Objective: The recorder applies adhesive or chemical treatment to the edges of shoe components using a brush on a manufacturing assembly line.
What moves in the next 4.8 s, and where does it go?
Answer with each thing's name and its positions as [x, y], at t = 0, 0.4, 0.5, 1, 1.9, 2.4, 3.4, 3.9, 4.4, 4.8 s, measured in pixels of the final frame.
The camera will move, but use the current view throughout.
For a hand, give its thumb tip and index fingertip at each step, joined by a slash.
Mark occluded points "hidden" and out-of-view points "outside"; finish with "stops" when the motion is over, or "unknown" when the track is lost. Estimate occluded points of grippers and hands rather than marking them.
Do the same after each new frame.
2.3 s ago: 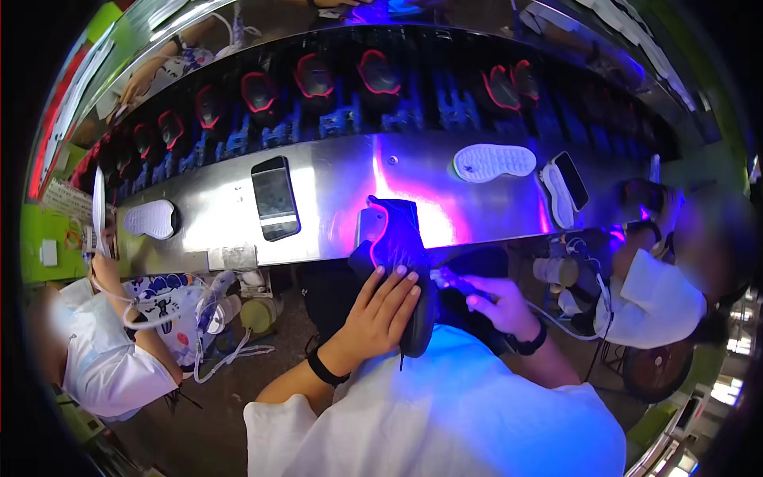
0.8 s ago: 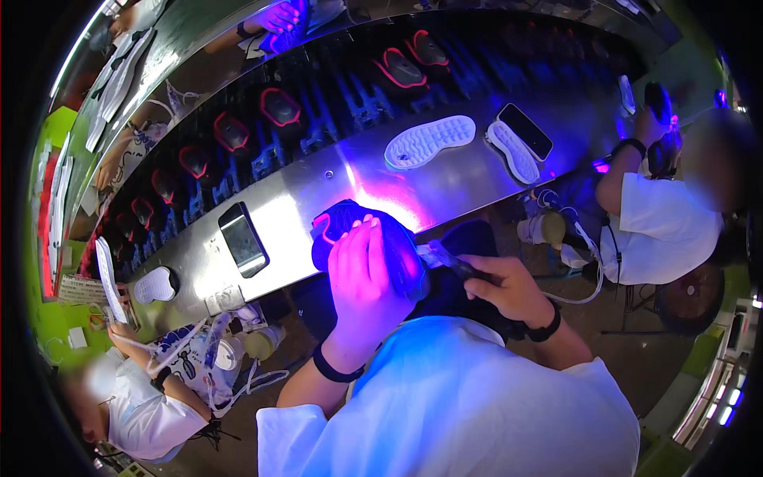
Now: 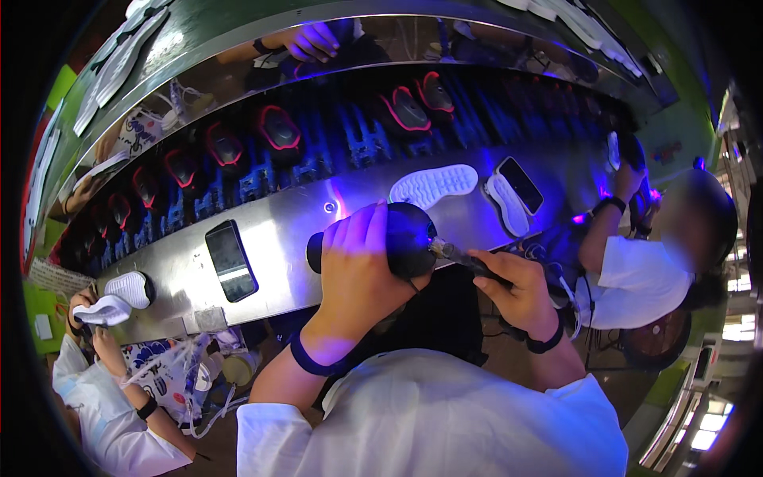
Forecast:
dark-handled glue brush: [467, 261] [445, 237] [436, 239] [438, 241] [461, 305] [469, 302] [459, 270] [427, 246] [444, 214] [448, 232]
black shoe upper with red trim: [379, 242] [374, 225] [363, 230] [381, 288] [392, 286] [372, 291] [385, 289] [366, 318] [381, 270] [359, 218]
left hand: [425, 266]/[386, 200] [362, 271]/[339, 200] [357, 274]/[335, 205] [391, 336]/[370, 265] [385, 287]/[375, 259] [357, 281]/[346, 261] [357, 291]/[401, 303] [334, 289]/[363, 273] [383, 313]/[372, 246] [347, 218]/[327, 193]
right hand: [475, 283]/[470, 251] [442, 258]/[436, 236] [439, 261]/[431, 239] [446, 262]/[434, 221] [474, 319]/[463, 298] [485, 318]/[473, 295] [477, 279]/[462, 255] [432, 262]/[424, 237] [455, 238]/[451, 199] [455, 247]/[452, 224]

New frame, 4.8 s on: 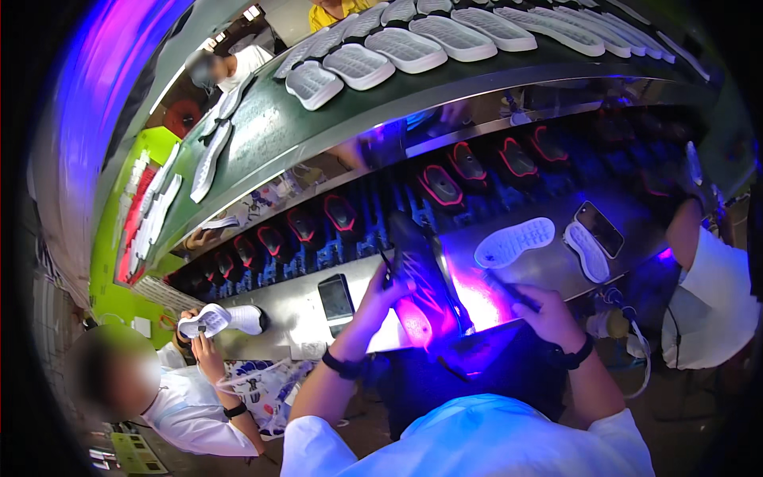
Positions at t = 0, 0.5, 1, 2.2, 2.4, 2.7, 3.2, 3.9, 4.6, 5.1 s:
dark-handled glue brush: [510, 291] [523, 263] [526, 258] [525, 261] [520, 259] [530, 258] [536, 250] [522, 306] [498, 320] [510, 346]
black shoe upper with red trim: [423, 284] [382, 201] [359, 209] stops
black shoe upper with red trim: [440, 186] [440, 186] [437, 187] hidden hidden hidden [396, 201] stops
black shoe upper with red trim: [467, 163] [467, 163] [467, 163] [467, 163] [467, 163] [436, 214] [445, 310] [430, 350] [443, 349] [446, 347]
left hand: [412, 285]/[399, 261] [385, 181]/[375, 182] [428, 165]/[415, 160] [427, 156]/[412, 144] [444, 151]/[429, 142] [436, 207]/[425, 200] [485, 316]/[501, 274] [471, 365]/[435, 332] [460, 382]/[461, 365] [463, 380]/[464, 361]
right hand: [518, 305]/[513, 283] [521, 283]/[524, 263] [525, 279]/[528, 258] [525, 281]/[526, 260] [521, 281]/[522, 261] [527, 275]/[529, 255] [531, 273]/[531, 259] [525, 318]/[524, 302] [500, 330]/[495, 317] [516, 357]/[512, 345]

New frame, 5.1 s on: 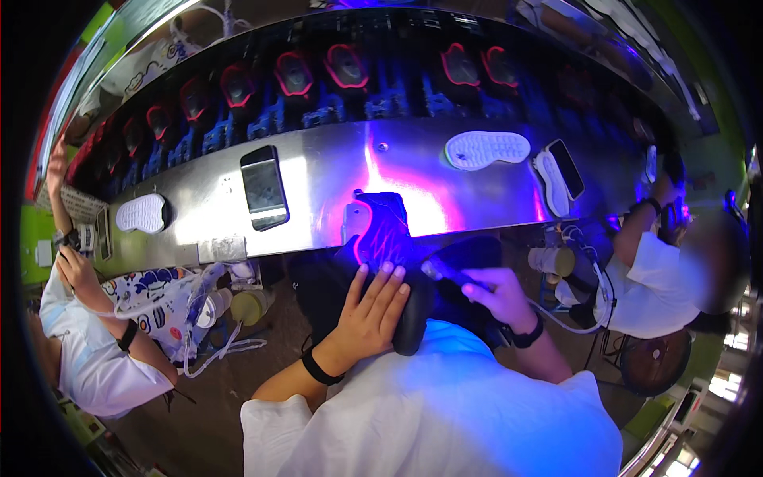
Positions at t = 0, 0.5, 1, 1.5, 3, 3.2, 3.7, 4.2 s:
dark-handled glue brush: [455, 275] [476, 274] [481, 279] [509, 286] [502, 191] [495, 200] [495, 210] [521, 266]
black shoe upper with red trim: [391, 265] [408, 258] [422, 252] [452, 232] [445, 224] [453, 235] [467, 237] [445, 226]
left hand: [399, 312]/[404, 287] [430, 303]/[426, 266] [451, 287]/[440, 243] [478, 246]/[465, 200] [455, 280]/[443, 210] [456, 264]/[443, 212] [460, 237]/[445, 209] [445, 216]/[422, 192]
right hand: [463, 291]/[456, 275] [487, 290]/[483, 271] [487, 299]/[480, 279] [507, 309]/[506, 290] [512, 214]/[507, 188] [503, 221]/[498, 196] [504, 232]/[503, 211] [534, 285]/[531, 264]

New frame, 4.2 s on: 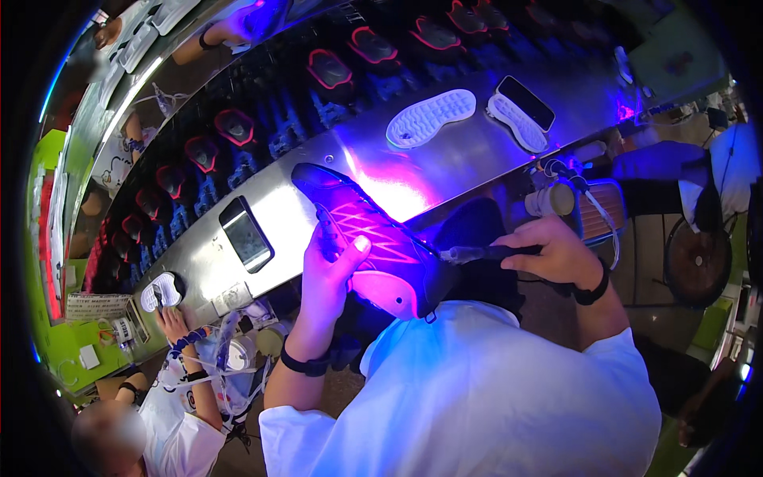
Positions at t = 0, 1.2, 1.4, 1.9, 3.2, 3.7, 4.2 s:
dark-handled glue brush: [483, 253] [465, 202] [453, 214] [417, 159] [465, 135] [464, 139] [464, 131]
black shoe upper with red trim: [372, 244] [385, 239] [379, 248] [379, 225] hidden hidden hidden
black shoe upper with red trim: [372, 45] [372, 45] [372, 45] [372, 45] [372, 45] [372, 45] [415, 56]
left hand: [364, 237]/[348, 209] [355, 243]/[418, 253] [365, 252]/[427, 259] [354, 233]/[363, 190] [308, 65]/[291, 57] [328, 40]/[315, 29] [306, 69]/[310, 70]
right hand: [504, 271]/[495, 247] [490, 209]/[473, 182] [474, 223]/[456, 199] [430, 191]/[426, 165] [469, 160]/[466, 140] [467, 161]/[467, 142] [466, 153]/[466, 135]

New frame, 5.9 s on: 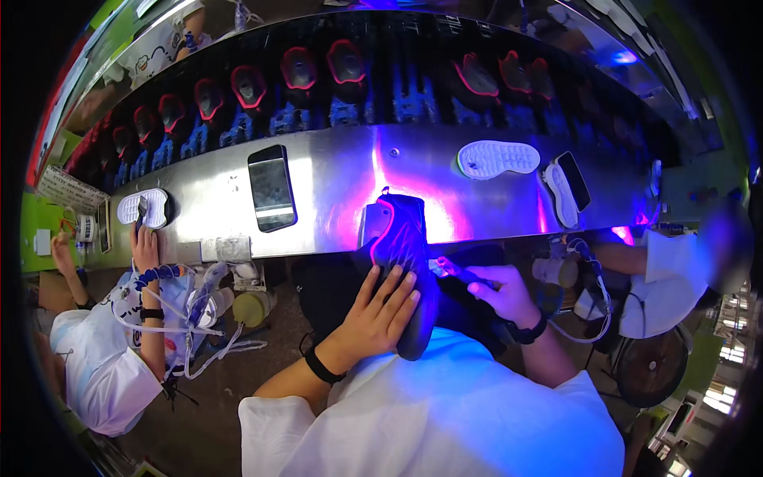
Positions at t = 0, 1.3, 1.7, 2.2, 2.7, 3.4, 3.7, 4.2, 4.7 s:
dark-handled glue brush: [465, 275] [516, 300] [550, 270] [545, 213] [527, 184] [511, 215] [500, 230] [519, 257] [540, 255]
black shoe upper with red trim: [401, 272] [460, 245] [479, 220] [469, 183] [451, 214] [465, 240] [466, 243] [451, 239] [460, 235]
left hand: [403, 314]/[414, 292] [487, 276]/[486, 220] [507, 246]/[502, 182] [494, 212]/[481, 132] [462, 267]/[446, 198] [475, 262]/[460, 226] [467, 240]/[454, 216] [451, 231]/[435, 207] [447, 209]/[452, 212]
right hand: [469, 287]/[460, 269] [518, 318]/[512, 298] [552, 290]/[557, 266] [546, 225]/[550, 206] [536, 208]/[528, 187] [516, 231]/[510, 208] [508, 248]/[503, 229] [536, 273]/[526, 255] [545, 272]/[546, 250]

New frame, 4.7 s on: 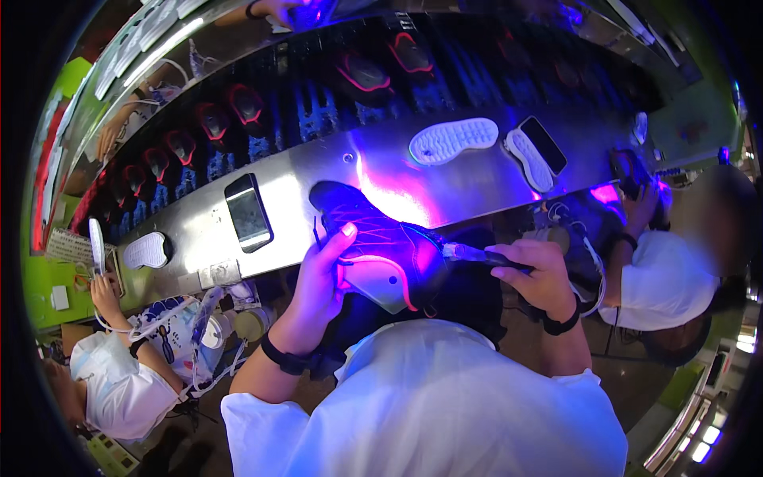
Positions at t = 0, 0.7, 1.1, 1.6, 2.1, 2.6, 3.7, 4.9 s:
dark-handled glue brush: [483, 256] [473, 223] [464, 254] [442, 238] [461, 166] [474, 172] [477, 169] [427, 226]
black shoe upper with red trim: [379, 248] [393, 242] [387, 263] [359, 205] [252, 110] [268, 101] stops
black shoe upper with red trim: [362, 74] [362, 74] [362, 74] [362, 74] [362, 74] [356, 74] hidden [303, 84]
black shoe upper with red trim: [410, 54] [410, 54] [410, 54] [410, 54] [410, 54] [410, 54] [403, 93] [368, 264]
left hand: [348, 228]/[366, 225] [358, 244]/[411, 259] [365, 264]/[421, 275] [344, 208]/[345, 172] [249, 89]/[237, 92] [342, 64]/[327, 55] [343, 93]/[353, 90] [397, 294]/[392, 276]
right hand: [492, 276]/[489, 250] [496, 238]/[486, 207] [466, 266]/[457, 240] [442, 252]/[439, 232] [459, 185]/[455, 167] [470, 190]/[470, 171] [472, 183]/[479, 165] [430, 239]/[424, 221]

